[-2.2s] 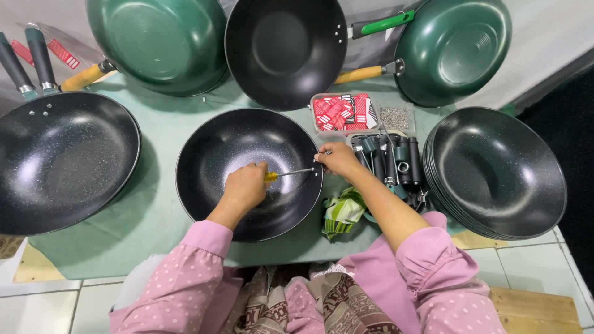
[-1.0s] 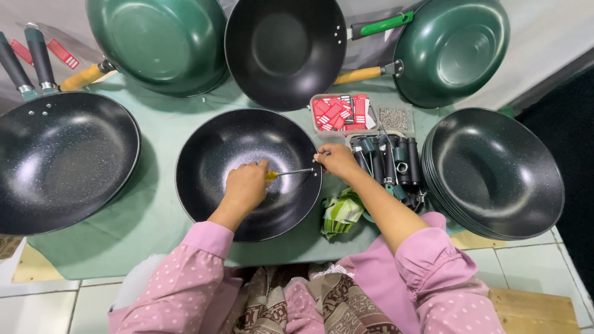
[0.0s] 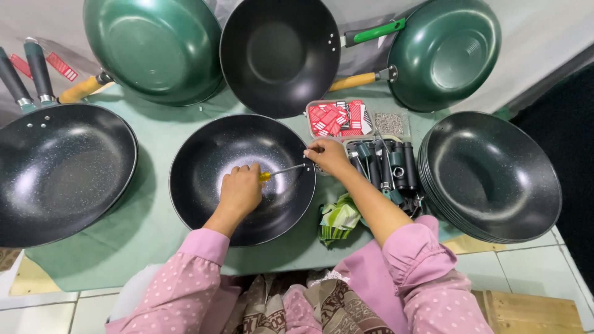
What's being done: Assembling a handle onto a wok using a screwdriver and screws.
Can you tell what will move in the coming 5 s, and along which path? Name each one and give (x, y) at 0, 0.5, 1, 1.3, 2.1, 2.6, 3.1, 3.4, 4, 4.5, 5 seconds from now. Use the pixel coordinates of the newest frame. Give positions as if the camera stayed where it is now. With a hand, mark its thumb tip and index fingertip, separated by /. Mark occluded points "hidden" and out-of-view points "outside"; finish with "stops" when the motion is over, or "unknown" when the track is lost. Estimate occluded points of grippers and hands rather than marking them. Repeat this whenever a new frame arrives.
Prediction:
small metal wrench: (316, 149) (333, 144) (322, 155) stops
left hand: (259, 185)/(255, 173) (258, 183)/(252, 174) (264, 191)/(257, 182) stops
right hand: (305, 153)/(308, 148) (322, 147)/(328, 149) (310, 160)/(319, 147) (309, 158)/(317, 144) (309, 158)/(315, 147) stops

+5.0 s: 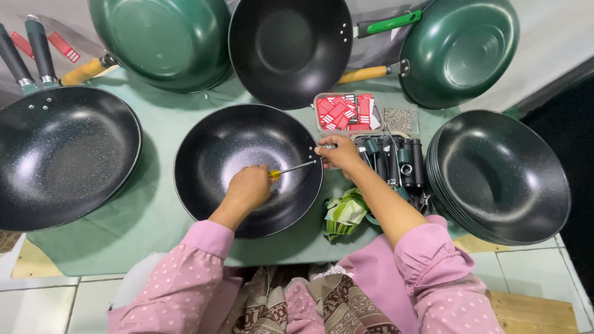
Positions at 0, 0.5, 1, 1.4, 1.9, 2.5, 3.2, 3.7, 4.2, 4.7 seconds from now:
left hand: (271, 183)/(264, 176) (270, 181)/(263, 173) (269, 180)/(263, 169) (268, 180)/(261, 170) (270, 178)/(261, 170) (271, 180)/(262, 172) (271, 177)/(263, 166) (269, 178)/(262, 170) (271, 177)/(262, 170) (268, 179)/(263, 163)

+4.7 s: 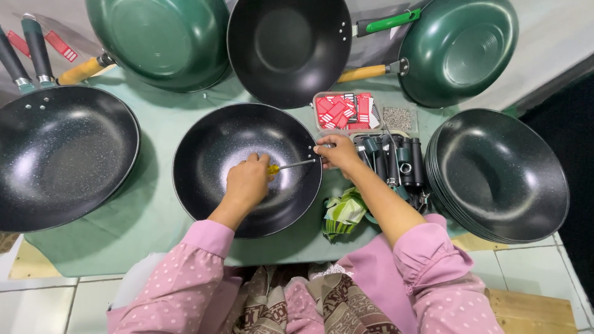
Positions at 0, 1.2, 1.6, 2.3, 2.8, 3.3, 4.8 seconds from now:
small metal wrench: (328, 146) (323, 159) stops

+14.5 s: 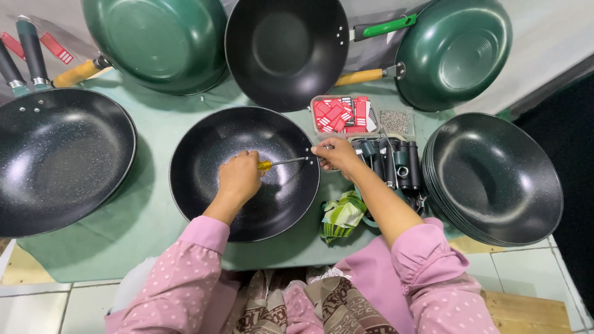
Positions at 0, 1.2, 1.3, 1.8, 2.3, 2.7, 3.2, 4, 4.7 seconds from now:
right hand: (313, 149)/(319, 147) (312, 157)/(317, 158) (312, 157)/(317, 158) (313, 155)/(315, 154) (313, 151)/(315, 148) (313, 151)/(315, 149) (313, 151)/(315, 149) (315, 161)/(316, 155) (315, 164)/(316, 158)

